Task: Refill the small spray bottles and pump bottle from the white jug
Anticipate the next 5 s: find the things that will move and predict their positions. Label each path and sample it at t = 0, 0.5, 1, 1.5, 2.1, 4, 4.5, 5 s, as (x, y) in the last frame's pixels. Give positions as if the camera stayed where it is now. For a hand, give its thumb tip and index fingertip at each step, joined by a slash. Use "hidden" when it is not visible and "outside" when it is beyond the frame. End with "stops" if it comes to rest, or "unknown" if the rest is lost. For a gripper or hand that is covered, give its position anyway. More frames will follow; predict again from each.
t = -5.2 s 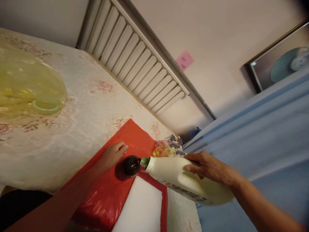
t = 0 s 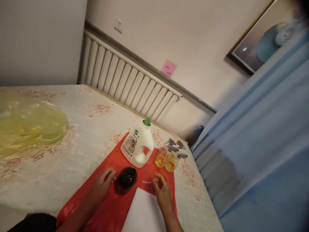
left hand: (115, 172)/(115, 178) (105, 195)/(106, 196) (106, 192)/(106, 194) (108, 192)/(106, 193) (109, 192)/(107, 195) (145, 209)/(147, 196) stops

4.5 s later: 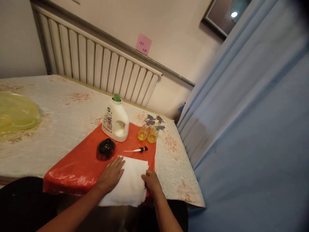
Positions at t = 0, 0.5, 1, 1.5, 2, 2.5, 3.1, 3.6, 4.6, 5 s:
right hand: (141, 172)/(141, 173) (144, 175)/(147, 180) (144, 187)/(146, 188) (145, 187)/(147, 188) (145, 187)/(147, 188) (144, 187)/(147, 188) (145, 188)/(147, 187) (146, 187)/(149, 188) (140, 178)/(137, 172) (144, 168)/(140, 167)

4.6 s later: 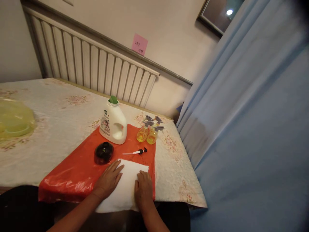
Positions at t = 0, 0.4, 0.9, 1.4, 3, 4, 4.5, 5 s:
black pump head with white tube: (138, 152) (138, 152) (139, 151) (139, 152) (127, 157) (125, 160) (126, 164) (126, 164)
left hand: (121, 173)/(124, 165) (120, 173)/(123, 165) (129, 159)/(130, 160) (134, 153)/(134, 153) (123, 163)/(121, 165) (118, 165)/(119, 165) (117, 168)/(118, 169) (116, 169)/(119, 169)
right hand: (140, 182)/(136, 175) (144, 171)/(139, 170) (143, 171)/(139, 172) (143, 171)/(139, 173) (142, 171)/(138, 171) (138, 168)/(136, 167) (120, 165)/(123, 164) (118, 163)/(122, 164)

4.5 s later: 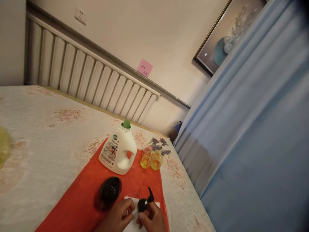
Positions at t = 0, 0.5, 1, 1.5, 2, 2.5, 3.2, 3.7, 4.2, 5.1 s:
black pump head with white tube: (141, 206) (142, 206) (147, 200) (142, 203) (140, 201) (142, 200) (142, 201) (142, 202) (142, 201) (132, 168)
left hand: (131, 215)/(132, 215) (130, 217)/(133, 215) (129, 217)/(134, 208) (133, 213)/(130, 220) (131, 213)/(128, 221) (129, 217)/(130, 221) (128, 216)/(129, 220) (129, 215)/(129, 220) (129, 213)/(132, 216) (114, 187)/(116, 180)
right hand: (137, 211)/(139, 208) (137, 209)/(140, 209) (144, 205)/(145, 204) (140, 208)/(142, 208) (138, 205)/(139, 203) (140, 204)/(141, 203) (140, 206)/(141, 204) (140, 208)/(140, 205) (140, 207)/(141, 203) (131, 171)/(132, 170)

